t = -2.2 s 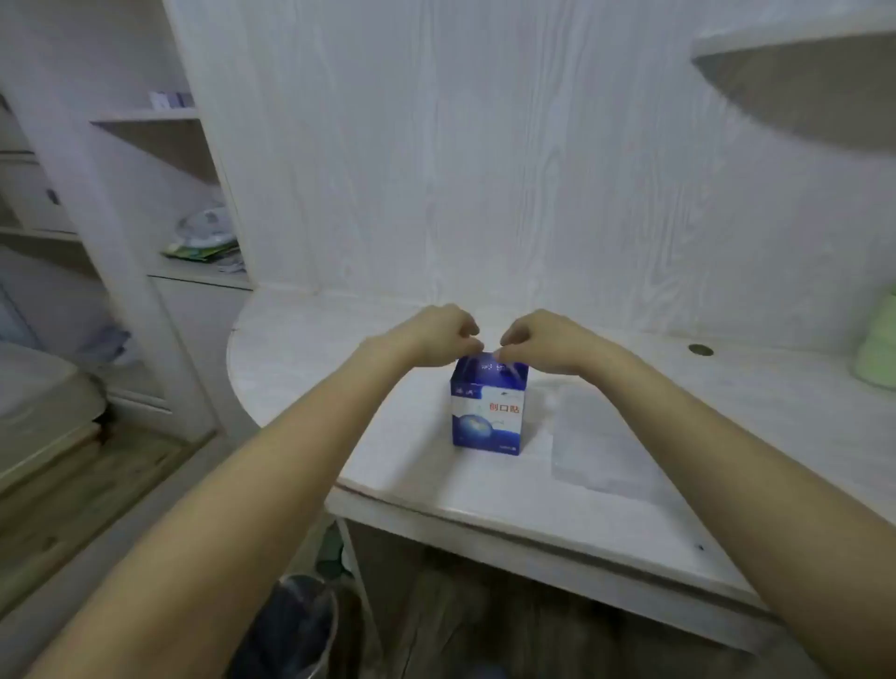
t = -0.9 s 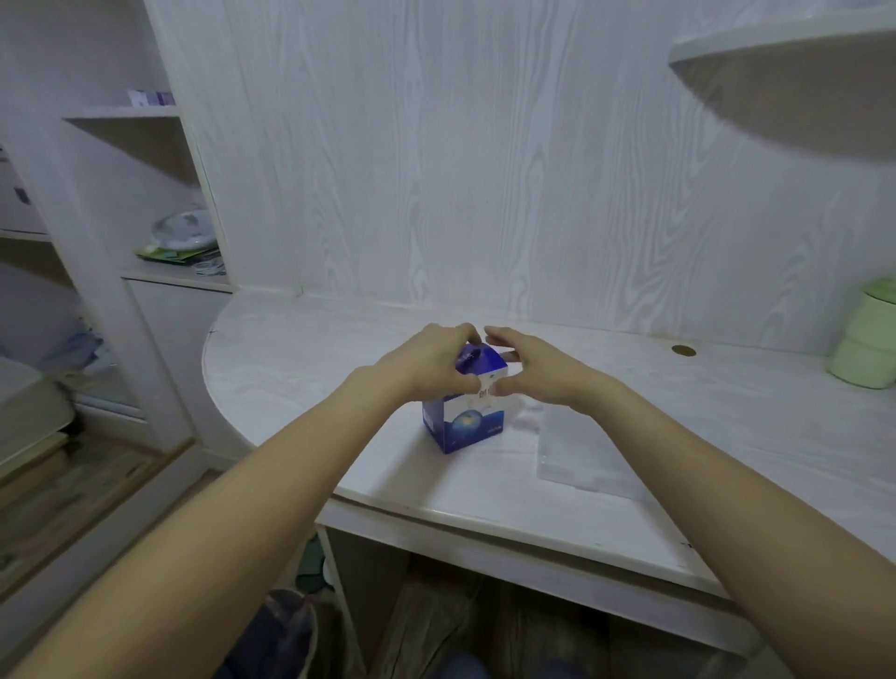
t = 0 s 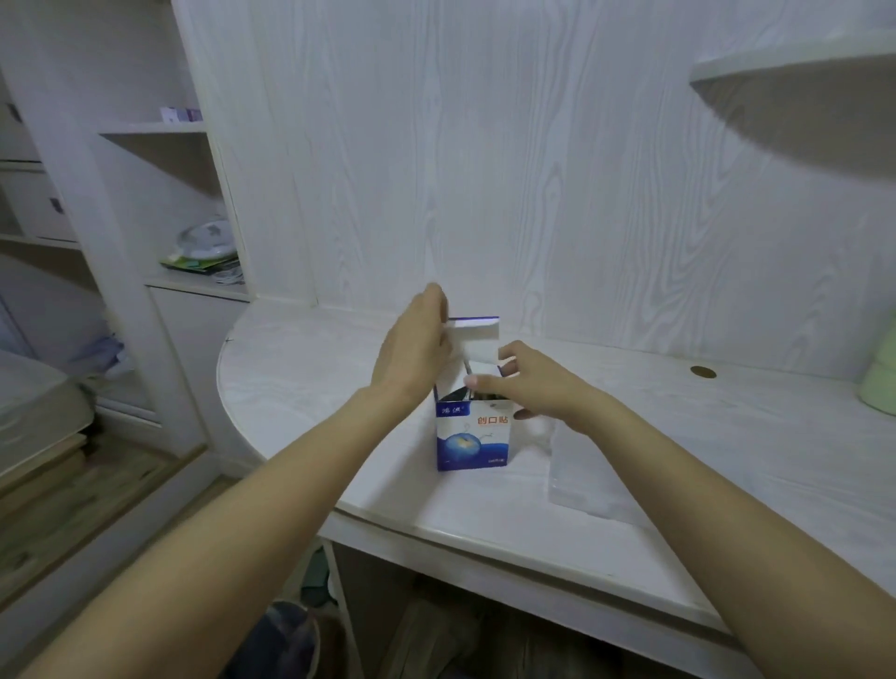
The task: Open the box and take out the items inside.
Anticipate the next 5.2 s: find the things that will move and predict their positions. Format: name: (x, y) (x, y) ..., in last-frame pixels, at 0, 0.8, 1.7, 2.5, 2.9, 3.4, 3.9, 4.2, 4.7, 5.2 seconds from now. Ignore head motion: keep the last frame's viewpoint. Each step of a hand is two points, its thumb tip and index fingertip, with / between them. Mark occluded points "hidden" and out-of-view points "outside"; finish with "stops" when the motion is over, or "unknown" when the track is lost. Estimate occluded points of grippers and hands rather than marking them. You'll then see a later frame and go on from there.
transparent storage box: (595, 473) (595, 473) (595, 473) (650, 495) (647, 495) (685, 468) (677, 494) (672, 494) (657, 496) (634, 497)
left hand: (437, 329)/(440, 317) (442, 347)/(457, 329) (500, 388)/(470, 328) (618, 505)/(613, 475) (615, 505)/(608, 480) (658, 426)/(649, 410) (590, 366)/(645, 330) (674, 453)/(677, 383) (655, 509)/(659, 421) (495, 397)/(500, 333)
right hand: (466, 381)/(489, 359) (476, 383)/(487, 338) (545, 382)/(541, 368) (697, 526)/(663, 458) (708, 528)/(662, 447) (720, 454)/(715, 415) (728, 428)/(766, 391) (712, 440)/(729, 404) (694, 446)/(706, 427) (529, 354)/(510, 345)

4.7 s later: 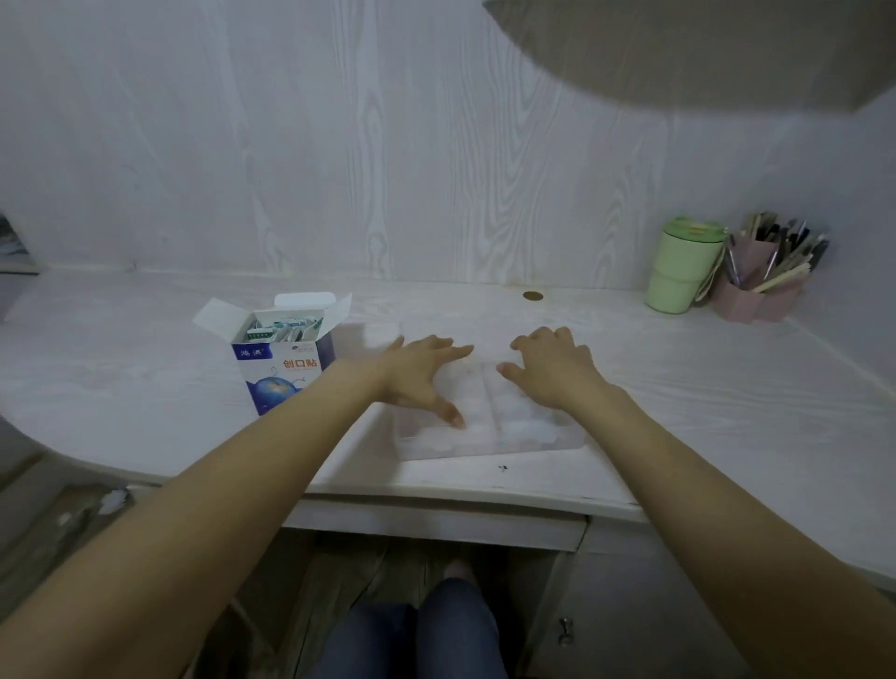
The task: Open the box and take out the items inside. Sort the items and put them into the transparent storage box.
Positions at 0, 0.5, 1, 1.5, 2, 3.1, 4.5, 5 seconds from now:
bunch of wrapped bandages: hidden hidden hidden (286, 326) (289, 320) (418, 343) (403, 345) (412, 334)
green-printed wrapped bandage: hidden hidden hidden hidden hidden hidden (451, 377) (464, 396)
left hand: (466, 418)/(474, 341) (301, 338)/(304, 272) (259, 356)/(284, 308) (262, 355)/(284, 310) (257, 354)/(287, 315) (421, 361)/(432, 357) (405, 361)/(412, 351) (416, 356)/(422, 347)
right hand: (499, 358)/(514, 341) (322, 288)/(306, 282) (291, 326)/(280, 325) (294, 326)/(292, 328) (301, 322)/(282, 324) (421, 339)/(420, 335) (457, 387)/(443, 351) (472, 398)/(470, 380)

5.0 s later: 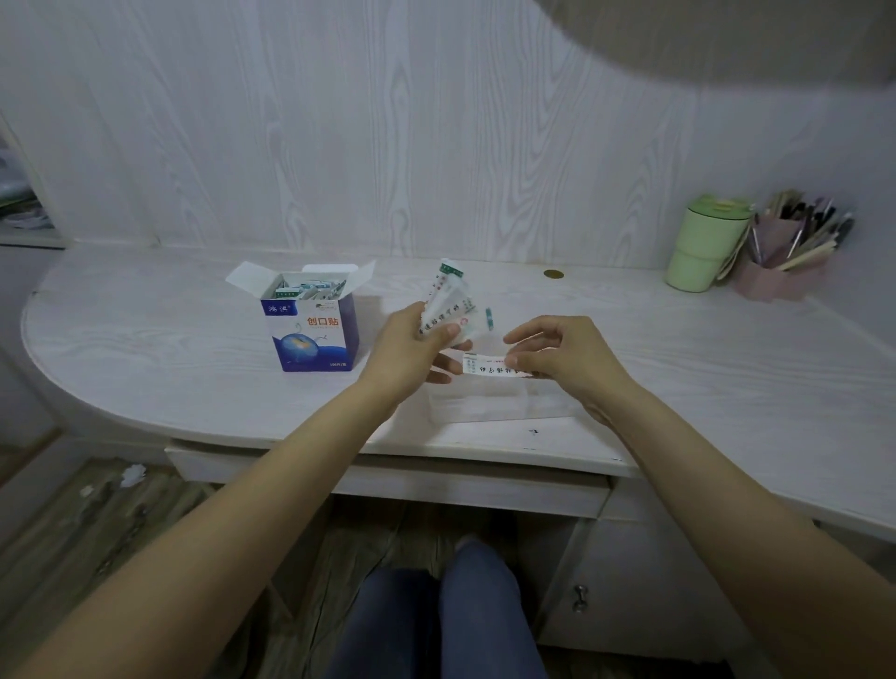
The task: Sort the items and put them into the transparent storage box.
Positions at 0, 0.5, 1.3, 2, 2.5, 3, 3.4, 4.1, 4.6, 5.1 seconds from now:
bunch of wrapped bandages: (449, 301) (421, 320) (426, 316) (475, 299) (515, 326) (513, 327) (512, 328) (512, 327) (477, 312) (441, 311)
green-printed wrapped bandage: (493, 365) (467, 407) stops
pale blue and white wrapped bandage: (479, 323) (447, 335) (454, 335) (511, 344) (555, 376) (553, 389) (552, 401) stops
green-printed wrapped bandage: hidden hidden hidden hidden hidden hidden hidden hidden (501, 345) (477, 352)
left hand: (453, 322)/(458, 314) (425, 330)/(428, 326) (432, 331)/(434, 324) (478, 314)/(489, 315) (511, 338)/(502, 355) (509, 336)/(498, 356) (507, 335)/(495, 356) (509, 333)/(503, 351) (492, 338)/(498, 334) (450, 334)/(452, 331)
right hand: (506, 364)/(505, 346) (467, 389)/(460, 387) (454, 368)/(458, 387) (540, 334)/(540, 327) (589, 374)/(580, 370) (571, 380)/(568, 377) (584, 372)/(557, 388) (544, 361)/(579, 410) (526, 335)/(515, 350) (501, 339)/(495, 334)

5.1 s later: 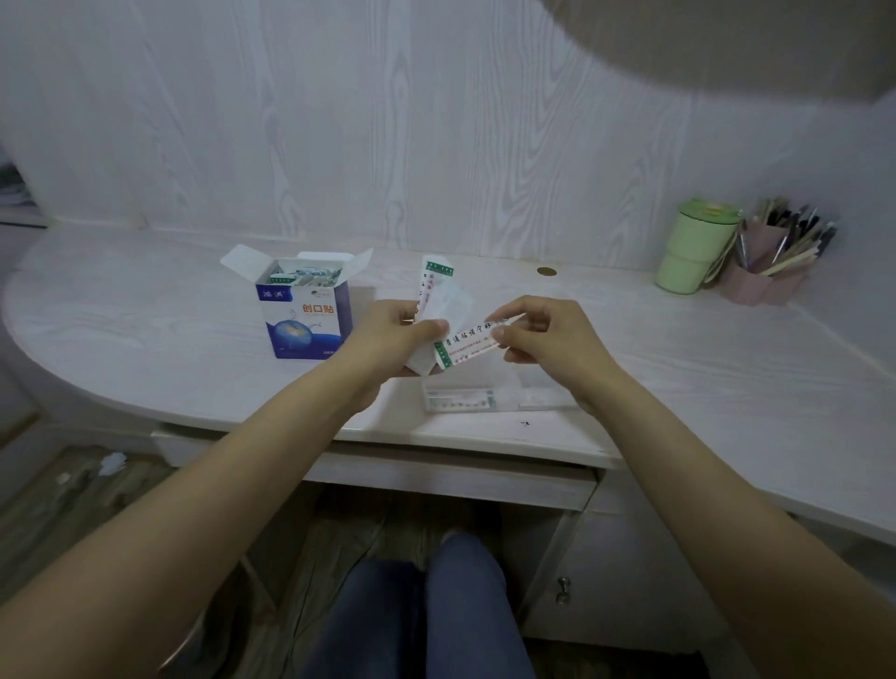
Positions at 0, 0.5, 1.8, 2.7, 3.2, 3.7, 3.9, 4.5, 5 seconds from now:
bunch of wrapped bandages: (438, 301) (410, 301) (443, 298) (434, 291) (429, 284) (406, 288) (406, 292) (415, 294) (436, 307)
green-printed wrapped bandage: (473, 342) (459, 382) (459, 397) (459, 397) (459, 397) (459, 397) hidden hidden hidden
green-printed wrapped bandage: hidden hidden (454, 346) (455, 335) (465, 334) (476, 361) (468, 381) (463, 400) (462, 400)
left hand: (446, 324)/(448, 321) (420, 326)/(417, 311) (443, 313)/(457, 318) (449, 310)/(452, 307) (445, 322)/(444, 310) (415, 314)/(414, 302) (416, 319)/(416, 308) (426, 321)/(431, 312) (451, 337)/(453, 324)
right hand: (497, 330)/(490, 325) (478, 363)/(474, 369) (467, 328)/(475, 324) (480, 316)/(484, 314) (483, 308)/(483, 327) (494, 358)/(484, 347) (480, 372)/(472, 368) (469, 378)/(460, 386) (466, 307)/(464, 310)

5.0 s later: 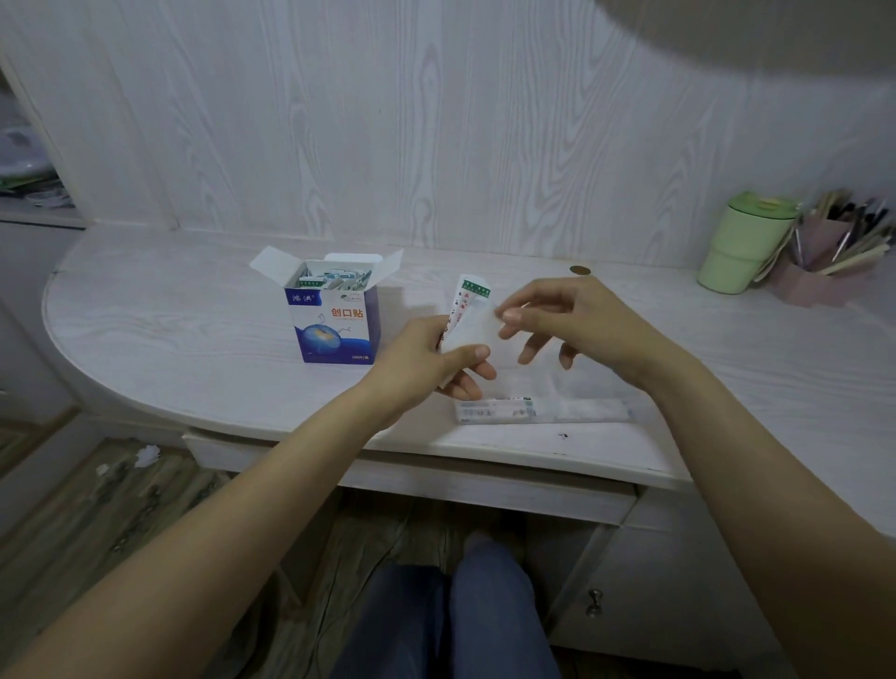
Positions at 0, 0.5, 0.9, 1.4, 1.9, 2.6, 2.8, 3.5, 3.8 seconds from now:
bunch of wrapped bandages: (470, 314) (503, 312) (523, 310) (520, 292) (555, 310) (556, 305) (556, 304) (515, 307) (472, 303)
pale blue and white wrapped bandage: hidden hidden (543, 327) (583, 347) (589, 396) (591, 407) stops
white wrapped bandage: hidden hidden hidden hidden hidden hidden hidden (526, 334) (502, 328)
left hand: (487, 345)/(489, 331) (498, 310)/(518, 333) (526, 322)/(537, 319) (524, 301)/(535, 308) (556, 327)/(555, 334) (556, 319)/(558, 325) (557, 320)/(559, 326) (505, 308)/(525, 325) (462, 313)/(476, 318)
right hand: (504, 314)/(501, 318) (526, 323)/(527, 326) (572, 310)/(565, 324) (620, 346)/(611, 334) (613, 380)/(604, 381) (605, 382)/(593, 392) (572, 383)/(586, 395) (535, 322)/(538, 329) (530, 306)/(520, 321)

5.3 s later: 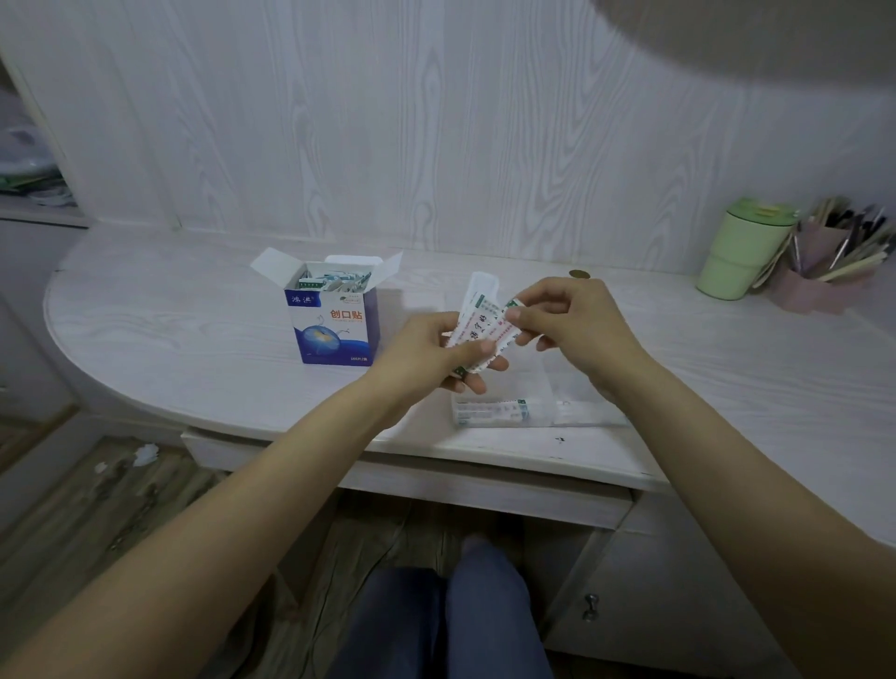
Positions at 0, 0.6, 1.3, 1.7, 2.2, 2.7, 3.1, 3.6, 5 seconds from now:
bunch of wrapped bandages: (475, 319) (455, 310) (460, 322) (469, 328) (490, 336) hidden hidden hidden hidden
red and green printed wrapped bandage: (496, 337) (501, 346) (493, 410) (491, 411) (491, 411) hidden hidden hidden hidden
green-printed wrapped bandage: (476, 329) (458, 324) (470, 339) (479, 345) (494, 357) (492, 398) (491, 411) (492, 412) hidden
green-printed wrapped bandage: hidden hidden hidden hidden hidden (427, 297) (477, 319) (485, 346) (493, 409)
left hand: (490, 339)/(496, 327) (459, 323)/(472, 326) (467, 341)/(474, 335) (479, 348)/(484, 348) (482, 345)/(489, 374) (418, 301)/(438, 332) (464, 322)/(478, 333) (484, 353)/(487, 318) (472, 382)/(482, 371)
right hand: (508, 313)/(510, 311) (531, 342)/(534, 339) (509, 394)/(503, 395) (500, 341)/(501, 322) (505, 347)/(508, 344) (511, 384)/(510, 383) (515, 391)/(506, 393) (524, 345)/(514, 353) (513, 389)/(506, 393)

